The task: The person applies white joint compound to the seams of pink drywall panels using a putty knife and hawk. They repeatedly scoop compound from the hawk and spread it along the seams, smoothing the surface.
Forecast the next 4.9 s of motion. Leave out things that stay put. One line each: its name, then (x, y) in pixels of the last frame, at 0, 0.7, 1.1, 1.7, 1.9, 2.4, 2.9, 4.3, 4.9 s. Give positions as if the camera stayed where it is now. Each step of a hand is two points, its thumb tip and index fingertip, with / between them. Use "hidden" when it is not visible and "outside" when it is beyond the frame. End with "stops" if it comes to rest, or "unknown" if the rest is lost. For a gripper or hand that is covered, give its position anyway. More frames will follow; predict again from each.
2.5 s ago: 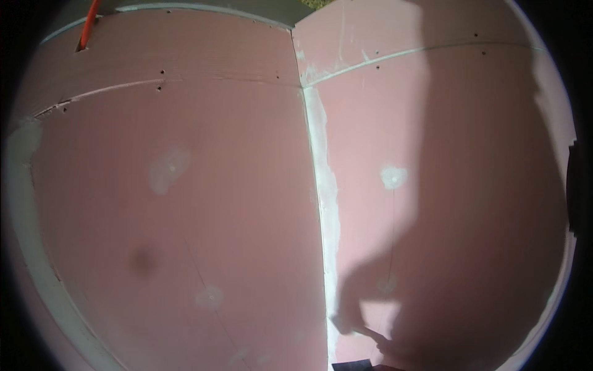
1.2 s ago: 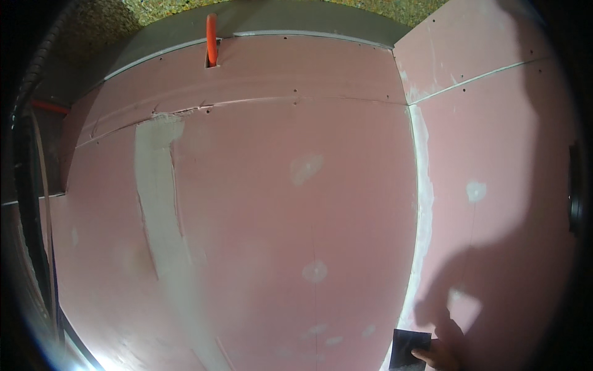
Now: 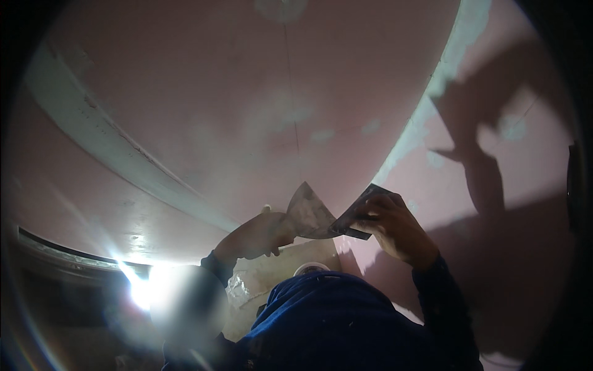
dark rectangular drywall scraper: (361, 212) (346, 215) (383, 196) outside hidden hidden hidden hidden (453, 90)
triangular metal putty knife: (306, 214) (309, 214) (284, 209) (290, 205) (289, 204) (293, 207) (293, 210) (300, 215) (303, 219)
left hand: (293, 241)/(292, 227) (300, 232)/(298, 229) (267, 237)/(263, 228) (275, 238)/(271, 226) (275, 236)/(270, 223) (278, 240)/(277, 228) (284, 240)/(281, 228) (287, 245)/(286, 228) (295, 246)/(290, 231)
right hand: (370, 228)/(353, 223) (354, 231)/(335, 228) (393, 198)/(381, 184) unknown

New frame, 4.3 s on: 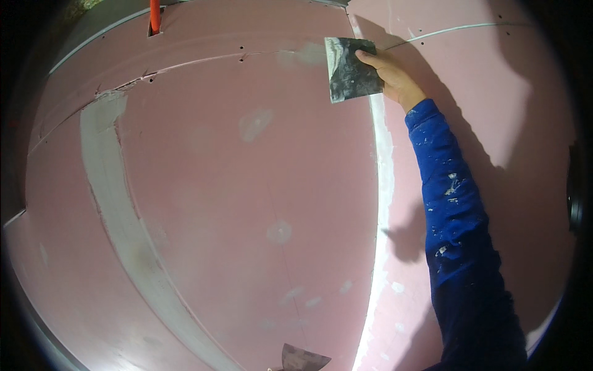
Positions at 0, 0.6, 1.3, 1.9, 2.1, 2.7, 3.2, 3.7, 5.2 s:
dark rectangular drywall scraper: (353, 69) (371, 253) (361, 354) (373, 324) (374, 314) (354, 346) (353, 341) (355, 341) (356, 51)
triangular metal putty knife: (302, 360) (305, 361) (335, 358) (326, 357) (315, 351) (317, 354) (308, 354) (298, 352) (293, 358)
left hand: outside outside outside/(320, 364) outside/(307, 365) outside/(299, 360) outside/(299, 362) outside/(296, 364) outside/(283, 361) outside
right hand: (358, 50)/(352, 52) (358, 246)/(359, 260) (354, 346)/(340, 353) (381, 314)/(370, 312) (380, 314)/(375, 310) (362, 356)/(348, 345) (361, 350)/(348, 350) (365, 351)/(353, 346) (350, 59)/(356, 59)

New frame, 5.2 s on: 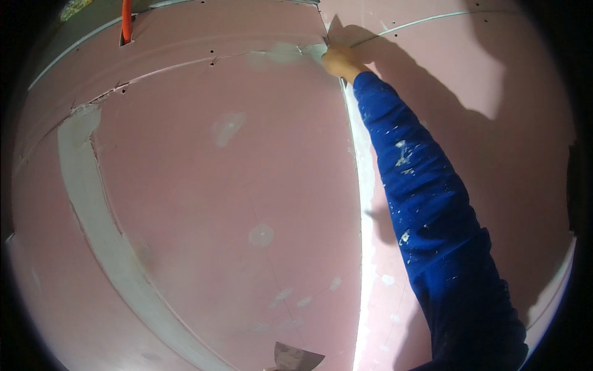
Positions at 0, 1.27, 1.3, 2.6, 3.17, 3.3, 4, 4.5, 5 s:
dark rectangular drywall scraper: (330, 49) (265, 47) (270, 52) (332, 50) (341, 49) (339, 51) (319, 41) (304, 35) (335, 35)
right hand: (324, 57)/(330, 57) (279, 64)/(284, 60) (279, 64)/(284, 63) (322, 60)/(324, 53) (336, 46)/(337, 42) (327, 51)/(329, 45) (309, 43)/(309, 39) (299, 57)/(304, 48) (319, 43)/(318, 28)

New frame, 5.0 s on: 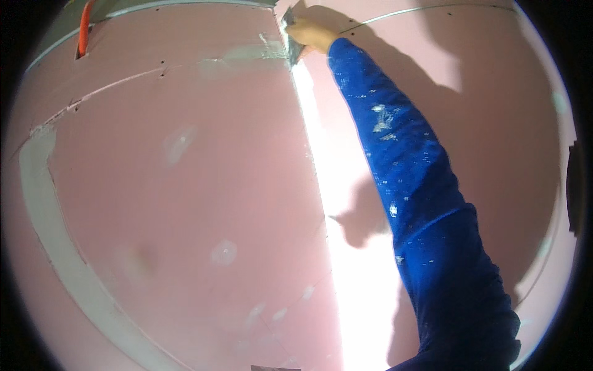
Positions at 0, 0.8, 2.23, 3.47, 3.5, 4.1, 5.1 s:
dark rectangular drywall scraper: (293, 37) (298, 40) (248, 63) (285, 48) (286, 48) (206, 58) (281, 342)
triangular metal putty knife: (274, 368) (288, 369) outside outside outside (285, 370) outside
right hand: (276, 47)/(276, 31) (284, 34)/(285, 34) (262, 75)/(247, 56) (271, 51)/(274, 53) (277, 46)/(281, 50) (225, 68)/(205, 53) (304, 353)/(286, 361)

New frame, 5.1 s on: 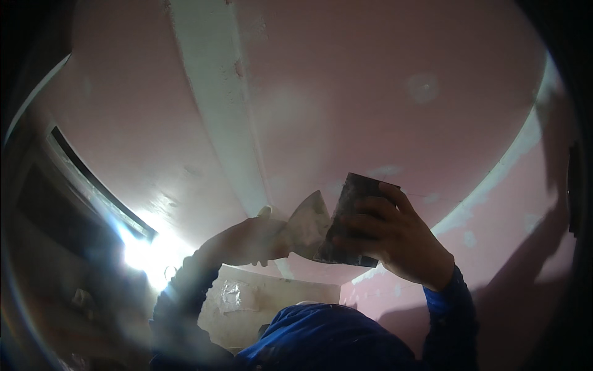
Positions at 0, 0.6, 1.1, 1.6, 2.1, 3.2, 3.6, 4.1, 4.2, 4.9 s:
dark rectangular drywall scraper: (359, 220) (361, 229) (393, 226) hidden hidden hidden hidden hidden hidden hidden
triangular metal putty knife: (307, 229) (303, 225) (265, 226) (292, 237) (294, 241) (297, 243) (293, 244) (297, 245) (298, 244) (311, 239)
left hand: (290, 253)/(291, 234) (281, 246)/(278, 231) (248, 246)/(245, 243) (274, 267)/(275, 245) (280, 263)/(280, 246) (285, 267)/(283, 252) (282, 273)/(278, 252) (287, 269)/(283, 254) (287, 266)/(284, 252) (297, 265)/(294, 245)
right hand: (362, 250)/(342, 243) (375, 248)/(351, 245) (410, 226)/(402, 210) unknown

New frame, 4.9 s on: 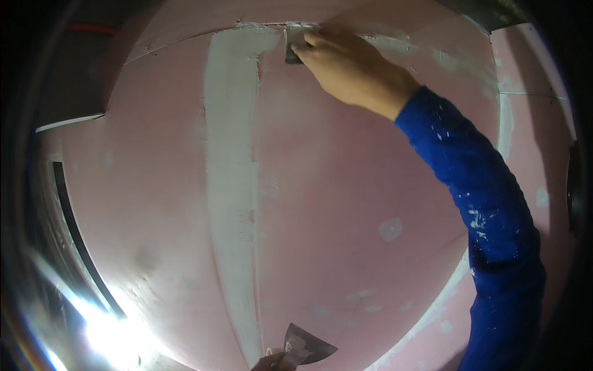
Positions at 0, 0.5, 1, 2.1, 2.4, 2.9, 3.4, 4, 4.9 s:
dark rectangular drywall scraper: (300, 45) (320, 41) (320, 37) (298, 306) (304, 296) (343, 23) (343, 30) (323, 27) (332, 22)
triangular metal putty knife: (304, 348) (302, 354) (303, 356) (257, 315) (263, 299) (237, 302) (252, 328) (249, 335) (270, 335)
left hand: (293, 368)/(288, 353) outside/(287, 359) outside/(289, 361) (243, 347)/(242, 322) (249, 338)/(243, 313) (207, 334)/(199, 311) (231, 352)/(233, 334) (232, 358)/(231, 343) (248, 352)/(252, 343)
right hand: (324, 57)/(304, 45) (319, 46)/(304, 29) (317, 49)/(298, 28) (316, 336)/(287, 335) (326, 329)/(298, 326) (377, 18)/(346, 18) (359, 50)/(329, 29) (362, 30)/(328, 21) (360, 17)/(332, 8)

